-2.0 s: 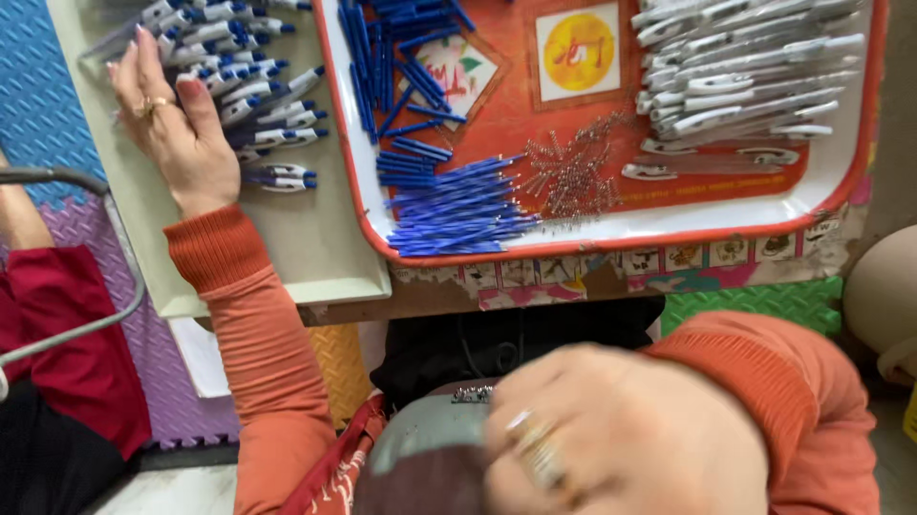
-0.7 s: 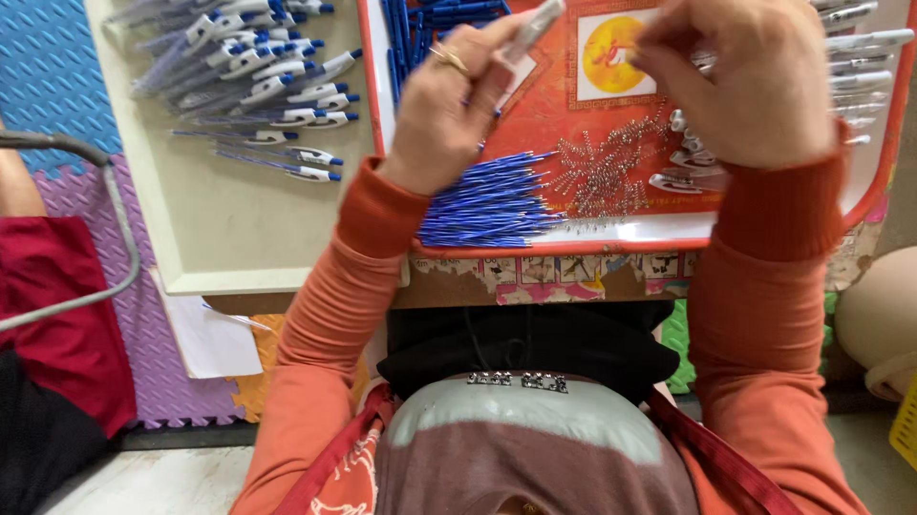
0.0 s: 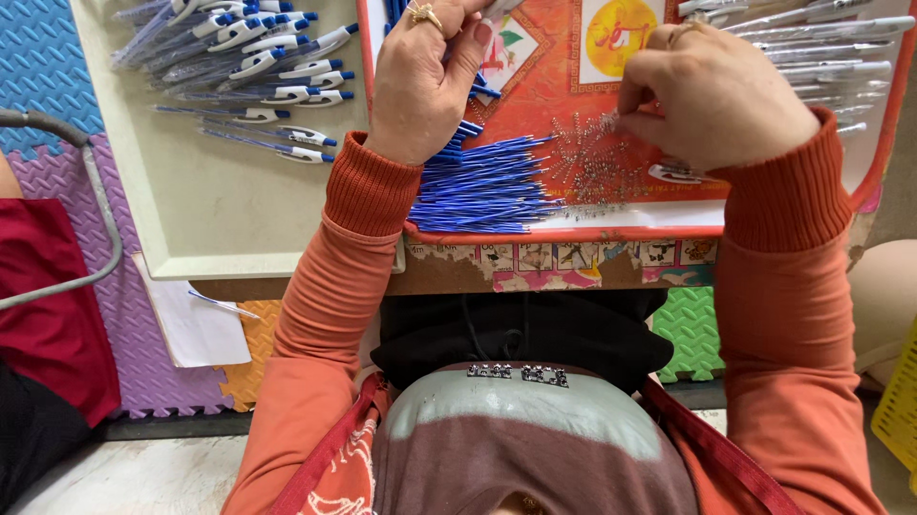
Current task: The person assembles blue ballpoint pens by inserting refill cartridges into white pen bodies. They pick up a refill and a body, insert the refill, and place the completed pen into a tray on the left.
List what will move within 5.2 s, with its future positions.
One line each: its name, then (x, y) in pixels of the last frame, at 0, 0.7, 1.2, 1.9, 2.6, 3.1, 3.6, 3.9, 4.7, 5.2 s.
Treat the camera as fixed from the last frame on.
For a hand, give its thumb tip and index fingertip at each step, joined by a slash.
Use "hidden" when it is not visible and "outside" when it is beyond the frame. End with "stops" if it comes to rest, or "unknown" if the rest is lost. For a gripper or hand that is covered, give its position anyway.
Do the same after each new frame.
white and clear pen body: (497, 9) (534, 43) (526, 27) (528, 31) (530, 35) (493, 6) outside outside (531, 32) (531, 33)
thin blue ink refill: hidden hidden hidden (474, 151) (639, 2) outside hidden hidden hidden hidden
blue pen plunger tube: hidden hidden hidden hidden hidden (470, 89) (483, 79) (526, 14) outside (599, 2)
left hand: (478, 27)/outside (515, 60)/(531, 30) (502, 48)/(510, 35) (476, 25)/(478, 17) (508, 53)/(524, 21) (481, 32)/(490, 7) (459, 14)/outside (472, 14)/outside (510, 51)/(527, 21) (511, 51)/(528, 23)
right hand: (618, 124)/(638, 112) (590, 22)/(599, 12) (565, 25)/(576, 23) (516, 129)/(521, 127) (569, 24)/(584, 9) (519, 65)/outside (516, 82)/(532, 85) (559, 50)/(532, 8) (584, 7)/outside outside

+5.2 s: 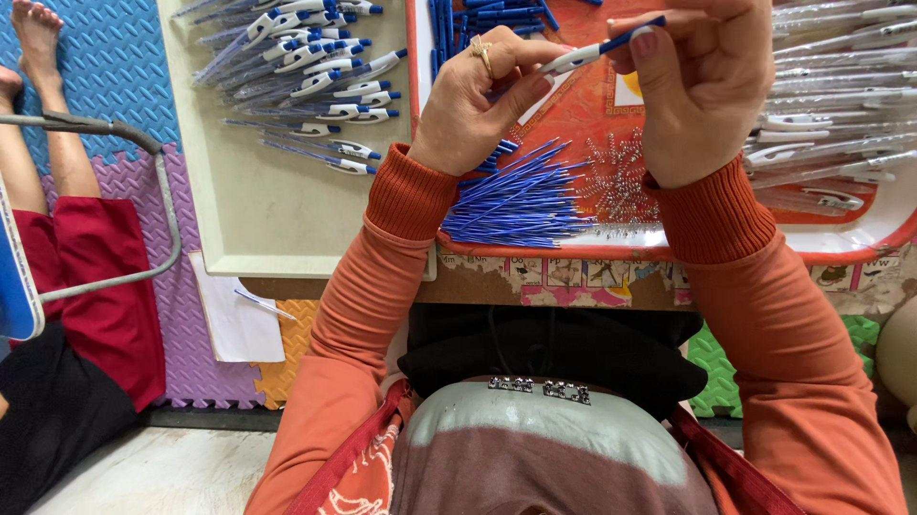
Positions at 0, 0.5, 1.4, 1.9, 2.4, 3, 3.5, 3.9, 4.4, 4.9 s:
white and clear pen body: (567, 61) (566, 63) (571, 61) (588, 111) (571, 200) (577, 200) (580, 195) (607, 192) (599, 204) (552, 213)
blue pen plunger tube: (632, 34) (608, 47) (605, 43) (636, 89) (622, 194) (629, 191) (643, 180) (655, 172) (640, 182) hidden
left hand: (548, 78)/(565, 52) (547, 79)/(563, 53) (553, 77)/(568, 51) (561, 142)/(581, 107) (542, 218)/(556, 189) (554, 220)/(567, 189) (558, 215)/(571, 184) (577, 230)/(601, 181) (573, 241)/(592, 196) (528, 218)/(553, 196)
right hand: (647, 23)/(658, 25) (624, 29)/(648, 39) (606, 39)/(609, 40) (648, 92)/(639, 84) (671, 182)/(666, 171) (648, 187)/(644, 174) (610, 191)/(614, 179) (664, 167)/(650, 160) (645, 175)/(632, 166) (626, 213)/(614, 206)

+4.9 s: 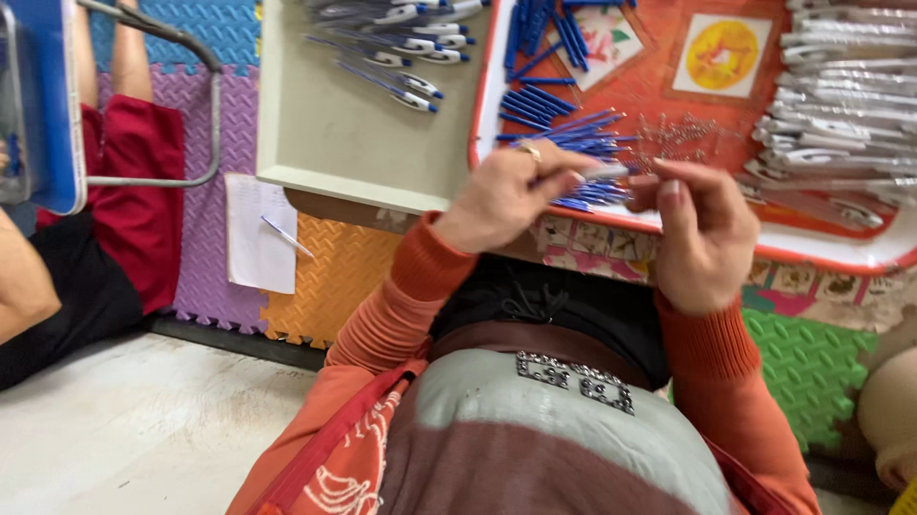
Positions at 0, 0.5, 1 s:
white and clear pen body: (599, 172) (410, 57) hidden
left hand: (577, 171)/(602, 158) (394, 54)/(401, 37) (462, 332)/(477, 304)
right hand: (665, 186)/(654, 180) (642, 388)/(624, 355) (648, 408)/(660, 419)

